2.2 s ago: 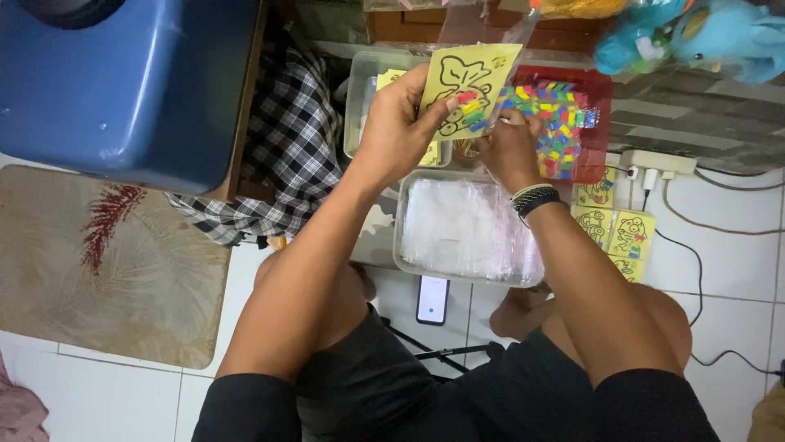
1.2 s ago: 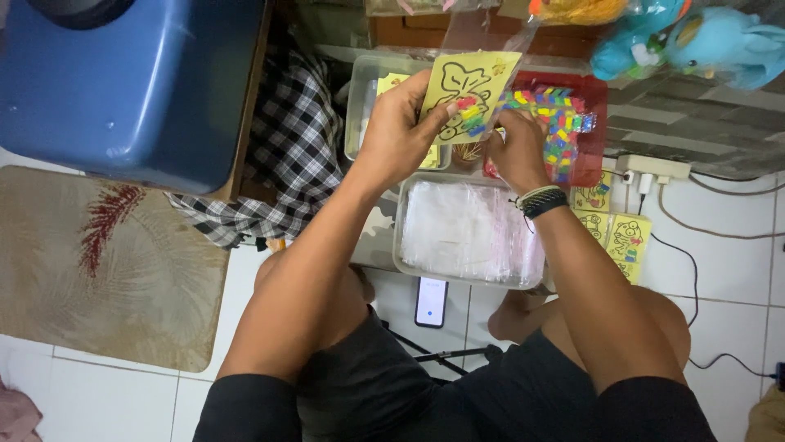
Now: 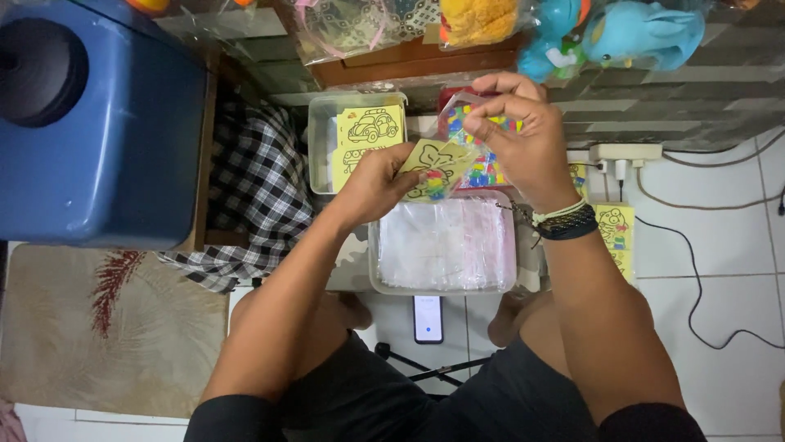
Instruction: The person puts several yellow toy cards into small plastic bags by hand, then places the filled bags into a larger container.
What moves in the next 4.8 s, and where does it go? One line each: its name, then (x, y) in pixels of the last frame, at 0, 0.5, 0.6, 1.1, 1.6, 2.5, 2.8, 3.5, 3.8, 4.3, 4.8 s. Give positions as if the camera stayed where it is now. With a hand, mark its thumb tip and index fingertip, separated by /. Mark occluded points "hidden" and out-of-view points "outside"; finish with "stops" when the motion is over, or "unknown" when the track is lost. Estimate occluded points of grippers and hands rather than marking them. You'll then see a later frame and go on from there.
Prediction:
bagged yellow fish card with colour strip: (437, 168) (433, 175) (434, 172) (429, 168) (426, 160) (424, 165) (426, 165) (424, 165) (412, 155) stops
wooden toothpick: (467, 139) (443, 150) hidden hidden hidden hidden hidden hidden hidden hidden hidden
left hand: (417, 180)/(426, 171) (431, 178)/(429, 174) (430, 175)/(428, 170) (424, 170)/(427, 166) (422, 163)/(423, 157) (402, 130)/(396, 112) (398, 134)/(375, 79) (406, 146)/(412, 129) (395, 138)/(400, 119) stops
right hand: (466, 127)/(469, 123) (436, 144)/(439, 135) (447, 116)/(440, 126) (467, 116)/(451, 93) (456, 120)/(455, 116) (448, 128)/(451, 141) (464, 123)/(456, 133) (466, 116)/(461, 100) (457, 132)/(459, 96) (448, 132)/(449, 115) (444, 139)/(446, 119)

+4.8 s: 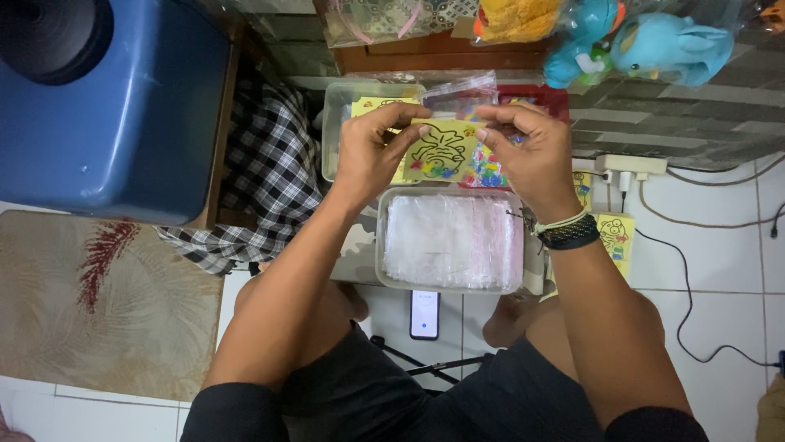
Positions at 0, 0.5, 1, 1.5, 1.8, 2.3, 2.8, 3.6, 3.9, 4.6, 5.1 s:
bagged yellow fish card with colour strip: (443, 150) (440, 151) (457, 155) (456, 145) (456, 143) (463, 132) (569, 127) (709, 162) (683, 170) (590, 194) (576, 179)
left hand: (426, 128)/(429, 113) (426, 131)/(426, 121) (429, 146)/(429, 127) (423, 129)/(417, 130) (429, 137)/(421, 134) (426, 132)/(418, 128) (431, 184)/(435, 175) (421, 250)/(427, 225) (423, 250)/(428, 225) (403, 261)/(425, 228) (402, 271)/(423, 231)
right hand: (473, 133)/(477, 113) (476, 133)/(480, 128) (488, 122)/(489, 116) (479, 134)/(483, 125) (481, 128)/(488, 125) (491, 136)/(498, 127) (556, 146)/(559, 140) (684, 176)/(689, 179) (668, 184)/(670, 185) (589, 211)/(592, 211) (570, 195)/(569, 195)

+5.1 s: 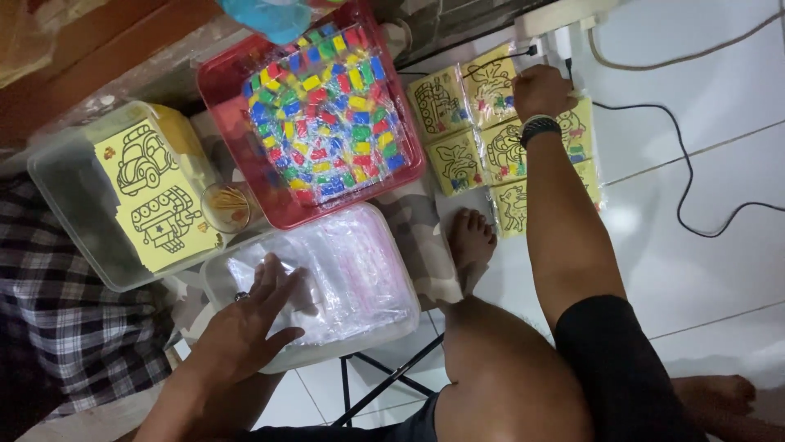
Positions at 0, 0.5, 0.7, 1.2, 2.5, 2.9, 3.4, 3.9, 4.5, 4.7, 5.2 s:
bagged yellow fish card with colour strip: (494, 86) (497, 107) stops
small clear plastic bag: hidden hidden hidden (319, 259) (180, 302) (116, 315) (92, 329) outside outside outside outside
yellow tank card: (167, 223) (167, 223) (167, 223) (167, 223) (167, 223) (167, 223) (167, 223) (167, 223) (167, 223) (167, 223) (246, 190)
left hand: (292, 336)/(299, 272) (299, 306)/(291, 266) (307, 302)/(306, 265) (302, 277)/(302, 267) (180, 347)/(122, 286) (162, 349)/(172, 316) (141, 336)/(129, 315) (18, 351)/outside outside outside outside
right hand: (518, 82)/(518, 82) (520, 87)/(522, 77) (544, 77)/(534, 74) (205, 326)/(170, 296) (186, 272)/(167, 215) (96, 314)/(74, 270) (115, 367)/(79, 340) (100, 297)/(28, 270) (191, 169)/(191, 170) (184, 151)/(199, 149) (238, 147)/(257, 139)

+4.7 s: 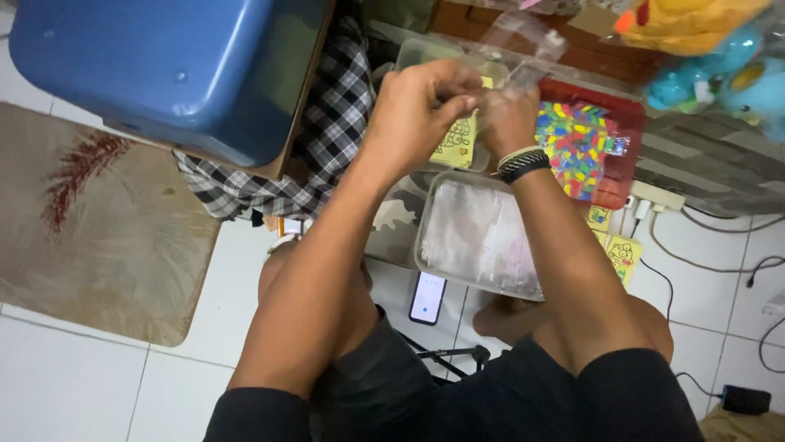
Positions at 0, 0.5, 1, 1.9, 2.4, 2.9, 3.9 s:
small clear plastic bag: (515, 55) (507, 58) (510, 45) (565, 136) (559, 146) (562, 155) (574, 143)
yellow tank card: (455, 141) (447, 150) (497, 128) (720, 101) (685, 120) (695, 131) (603, 169)
left hand: (464, 107)/(471, 86) (465, 103)/(472, 81) (467, 91)/(474, 70) (530, 154)/(539, 142) (526, 156)/(534, 138) (533, 163)/(540, 151) (546, 162)/(547, 154)
right hand: (484, 105)/(487, 110) (456, 123)/(460, 127) (526, 137)/(528, 129) (687, 123)/(698, 128) (671, 126)/(666, 123) (686, 125)/(705, 98) (624, 156)/(610, 145)

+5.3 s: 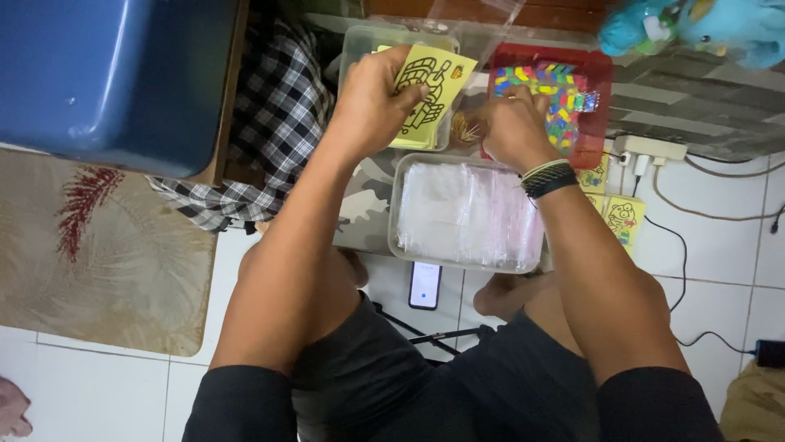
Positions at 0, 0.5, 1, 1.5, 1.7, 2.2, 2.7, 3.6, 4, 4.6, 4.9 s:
small clear plastic bag: (446, 68) (441, 63) (445, 64) (485, 98) (493, 109) (494, 117) (492, 114) (494, 100) (493, 89) (477, 71) (470, 68)
yellow tank card: (429, 97) (429, 87) (429, 91) (464, 119) (472, 128) (476, 132) (474, 130) (482, 119) (475, 109) (462, 96) (455, 93)
wooden toothpick: hidden hidden hidden (585, 63) (582, 62) (512, 97) hidden hidden hidden hidden hidden
left hand: (415, 95)/(424, 72) (414, 88)/(422, 66) (419, 87)/(420, 76) (453, 121)/(457, 114) (461, 130)/(464, 120) (466, 137)/(478, 124) (470, 133)/(476, 121) (473, 119)/(478, 106) (460, 112)/(467, 109) (445, 96)/(454, 85) (439, 95)/(449, 80)
right hand: (492, 136)/(468, 121) (482, 137)/(464, 132) (505, 86)/(510, 64) (599, 60)/(628, 38) (589, 58)/(618, 42) (517, 88)/(527, 73) (527, 72)/(515, 76) (531, 94)/(531, 90) (569, 66)/(575, 60) (539, 137)/(532, 103) (528, 136)/(522, 117)

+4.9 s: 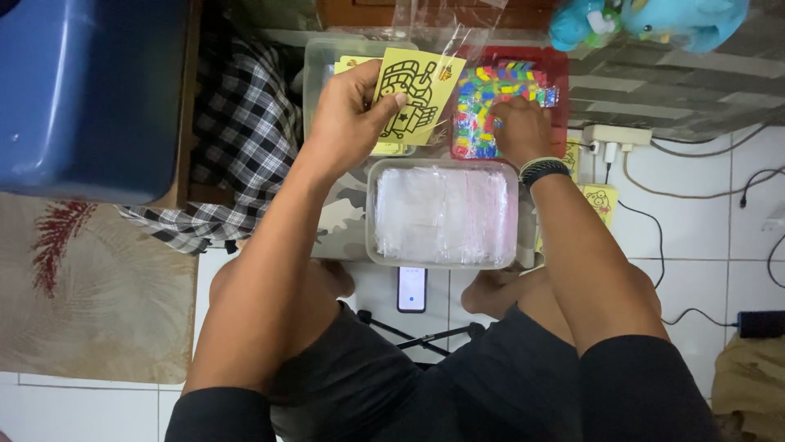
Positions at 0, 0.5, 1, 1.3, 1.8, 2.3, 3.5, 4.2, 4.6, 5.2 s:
small clear plastic bag: (426, 71) (425, 68) (435, 71) (461, 102) (467, 116) (471, 116) (466, 98) (470, 92) (473, 90) (492, 85)
yellow tank card: (415, 97) (413, 93) (423, 97) (447, 122) (453, 134) (456, 134) (458, 117) (465, 109) (466, 112) (481, 109)
strip of multicoloured packets: hidden (511, 106) (561, 56) (565, 74) (505, 97) (489, 97) (473, 136) (487, 128) (490, 119) (499, 121)
left hand: (400, 100)/(408, 85) (397, 98)/(404, 87) (407, 103)/(410, 98) (426, 128)/(423, 120) (438, 140)/(443, 134) (444, 139)/(452, 125) (453, 123)/(459, 108) (464, 69)/(462, 55) (450, 55)/(452, 37) (472, 101)/(482, 13)
right hand: (501, 131)/(493, 113) (497, 122)/(496, 118) (572, 70)/(581, 54) (582, 93)/(605, 80) (508, 101)/(515, 73) (499, 91)/(503, 69) (504, 82)/(498, 76) (502, 76)/(497, 73) (520, 60)/(509, 72) (546, 48)/(520, 73)

